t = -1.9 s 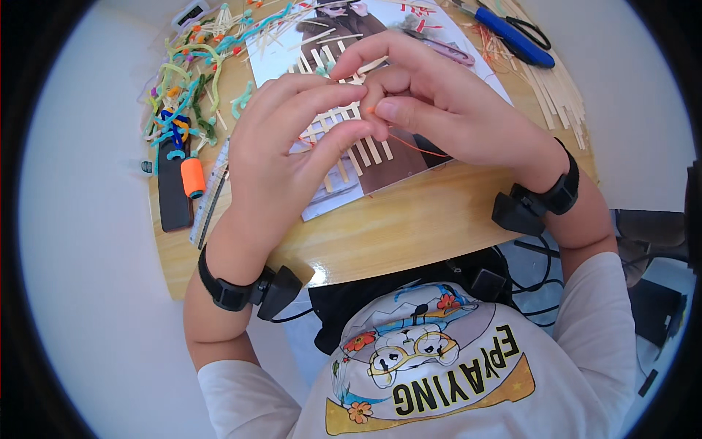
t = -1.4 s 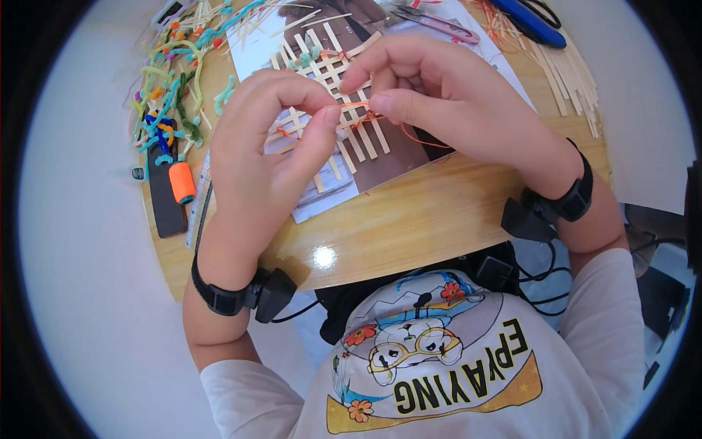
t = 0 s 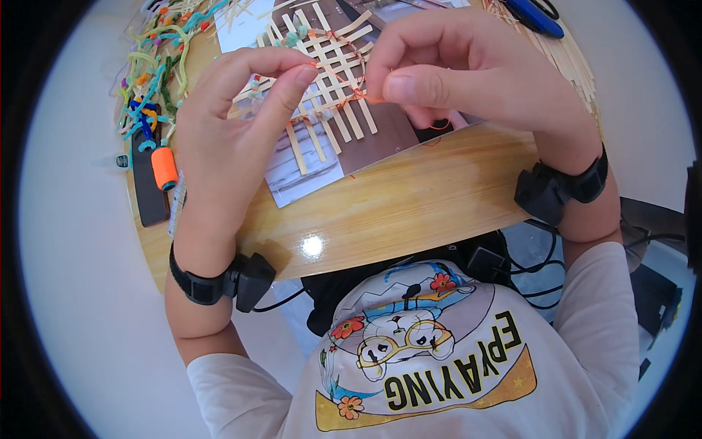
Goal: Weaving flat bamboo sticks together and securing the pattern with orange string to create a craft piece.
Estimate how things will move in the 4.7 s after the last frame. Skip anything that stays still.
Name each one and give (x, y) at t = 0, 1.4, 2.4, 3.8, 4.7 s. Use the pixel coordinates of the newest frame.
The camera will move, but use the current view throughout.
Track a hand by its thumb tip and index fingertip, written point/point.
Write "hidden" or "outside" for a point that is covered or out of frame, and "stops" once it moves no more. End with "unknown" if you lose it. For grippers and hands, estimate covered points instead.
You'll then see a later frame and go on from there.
woven bamboo lattice: (310, 74) (315, 74) (293, 22) (301, 21) (320, 77)
length of orange string: (432, 124) (417, 115) (369, 125) (361, 95) (347, 133)
left hand: (304, 78)/(295, 68) (302, 127)/(305, 104) (291, 76)/(280, 65) (293, 77)/(286, 64) (236, 80)/(279, 43)
right hand: (380, 81)/(369, 78) (386, 30)/(364, 20) (390, 45)/(375, 57) (404, 114)/(380, 130) (401, 76)/(382, 68)

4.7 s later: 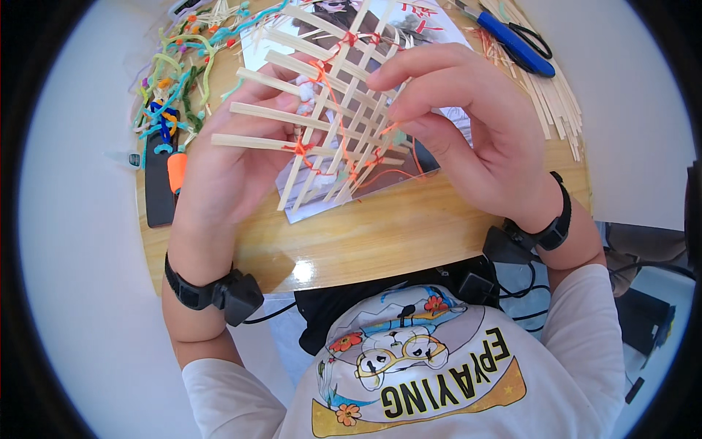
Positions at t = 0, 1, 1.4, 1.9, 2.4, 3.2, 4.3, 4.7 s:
woven bamboo lattice: (346, 110) (353, 86) (347, 65) (353, 71) (354, 78) (362, 82) (349, 55) (291, 40)
length of orange string: (367, 159) (373, 157) (375, 149) (384, 189) (400, 201) (368, 152) (400, 160) (396, 167)
left hand: (277, 101)/(313, 75) (306, 91)/(292, 67) (314, 84)/(298, 66) (304, 106)/(293, 82) (301, 108)/(293, 81) (326, 115)/(312, 100) (329, 129)/(339, 75) (283, 121)/(330, 84)
right hand: (413, 116)/(401, 109) (408, 87)/(401, 71) (380, 86)/(379, 66) (491, 412)/(465, 418) (505, 381)/(492, 381) (394, 105)/(394, 87) (387, 92)/(373, 89) (425, 61)/(355, 62)

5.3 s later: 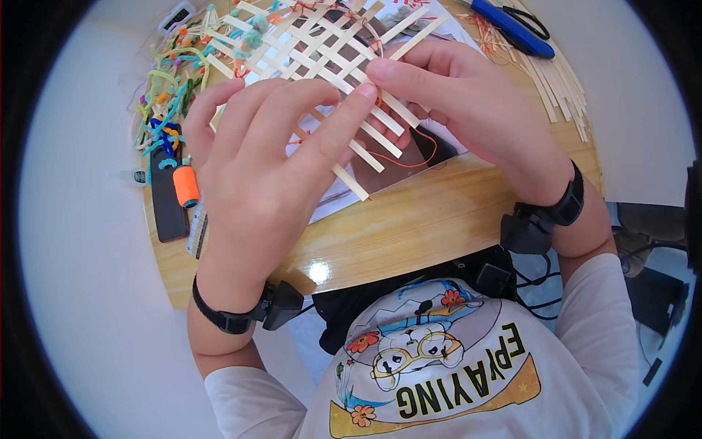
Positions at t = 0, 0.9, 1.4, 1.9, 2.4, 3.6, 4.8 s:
woven bamboo lattice: (313, 60) (304, 81) (306, 98) (307, 103) (308, 92) (326, 91) (328, 101)
length of orange string: (428, 156) (407, 165) (406, 165) (309, 117) (246, 98) (350, 107) (397, 119)
left hand: (338, 145)/(364, 88) (327, 123)/(328, 110) (326, 126)/(327, 117) (212, 73)/(239, 82) (116, 88)/(131, 79) (329, 98)/(330, 92) (245, 56)/(238, 43)
right hand: (369, 72)/(368, 97) (352, 114)/(345, 114) (351, 123)/(351, 130) (354, 112)/(352, 121) (355, 97)/(359, 111) (364, 95)/(373, 110) (412, 101)/(424, 113)

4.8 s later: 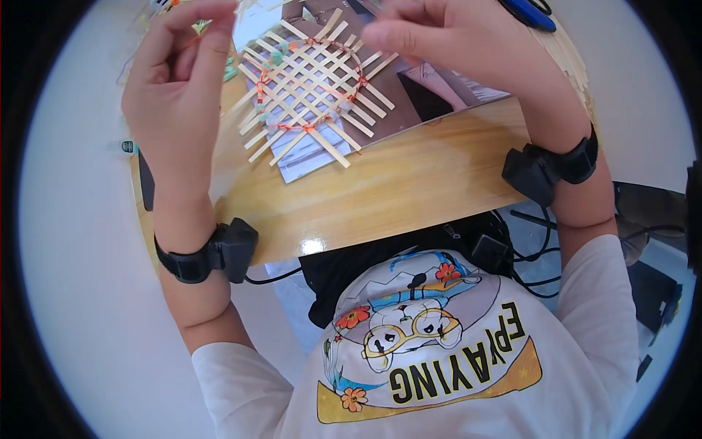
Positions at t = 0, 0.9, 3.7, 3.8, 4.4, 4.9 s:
length of orange string: (364, 68) (407, 42) (400, 98) stops
left hand: (218, 21)/(212, 10) (187, 25)/(183, 31) (307, 109)/(307, 92) (307, 109)/(306, 93) (294, 106)/(296, 93) (260, 61)/(260, 55)
right hand: (377, 46)/(396, 63) outside (380, 53)/(377, 57) (381, 52)/(378, 56) (388, 46)/(381, 43) (388, 44)/(382, 43)

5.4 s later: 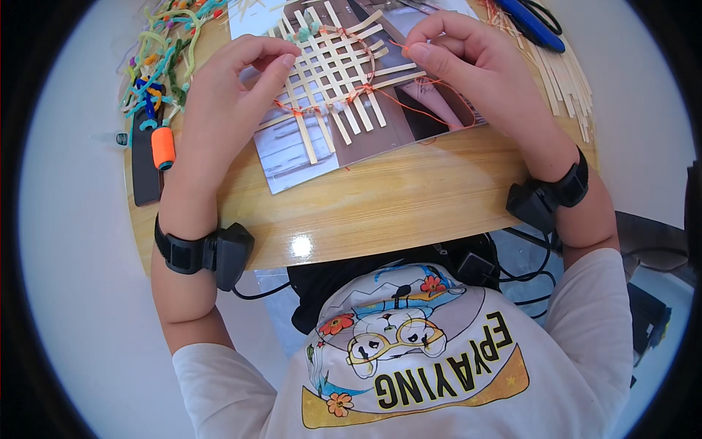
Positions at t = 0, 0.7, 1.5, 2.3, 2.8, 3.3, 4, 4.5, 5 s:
woven bamboo lattice: (324, 69) (324, 69) (319, 40) (333, 62) (341, 65) (341, 67) (329, 36) (355, 71) (342, 54)
length of orange string: (426, 113) (427, 114) (399, 96) (391, 102) (388, 116) (387, 115) (387, 82) (395, 60) (353, 80)
left hand: (286, 60)/(287, 53) (339, 97)/(328, 76) (337, 84)/(325, 78) (349, 97)/(339, 88) (343, 96)/(337, 79) (353, 106)/(343, 96) (327, 62)/(323, 61) (279, 59)/(320, 40) (239, 54)/(294, 19)
right hand: (415, 56)/(409, 55) (415, 55)/(411, 61) (412, 82)/(410, 86) (403, 107)/(404, 113) (399, 118)/(402, 119) (400, 116)/(399, 115) (418, 114)/(410, 110) (445, 91)/(433, 85) outside

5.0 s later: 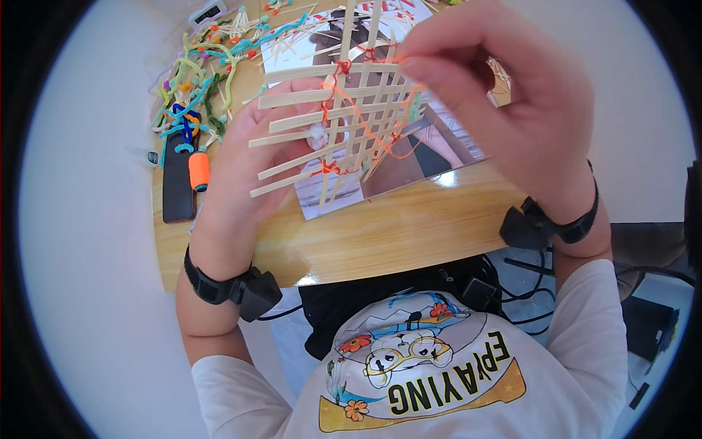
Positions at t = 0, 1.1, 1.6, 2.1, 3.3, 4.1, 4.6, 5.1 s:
woven bamboo lattice: (364, 112) (351, 112) (344, 104) (347, 93) (347, 101) (353, 91) (349, 80) (348, 83)
length of orange string: (375, 134) (390, 130) (339, 103) (347, 113) (352, 116) (360, 112) (363, 106) (368, 121)
left hand: (294, 106)/(329, 81) (308, 105)/(320, 75) (293, 98)/(321, 86) (313, 101)/(329, 96) (316, 111)/(330, 101) (314, 119)/(327, 92) (316, 124)/(313, 79) (329, 140)/(319, 92)
right hand: (430, 52)/(420, 43) (373, 95)/(365, 81) (365, 101)/(351, 85) (364, 117)/(366, 101) (383, 121)/(374, 106) (398, 141)/(386, 120) (403, 143)/(387, 121) (404, 143)/(388, 119)

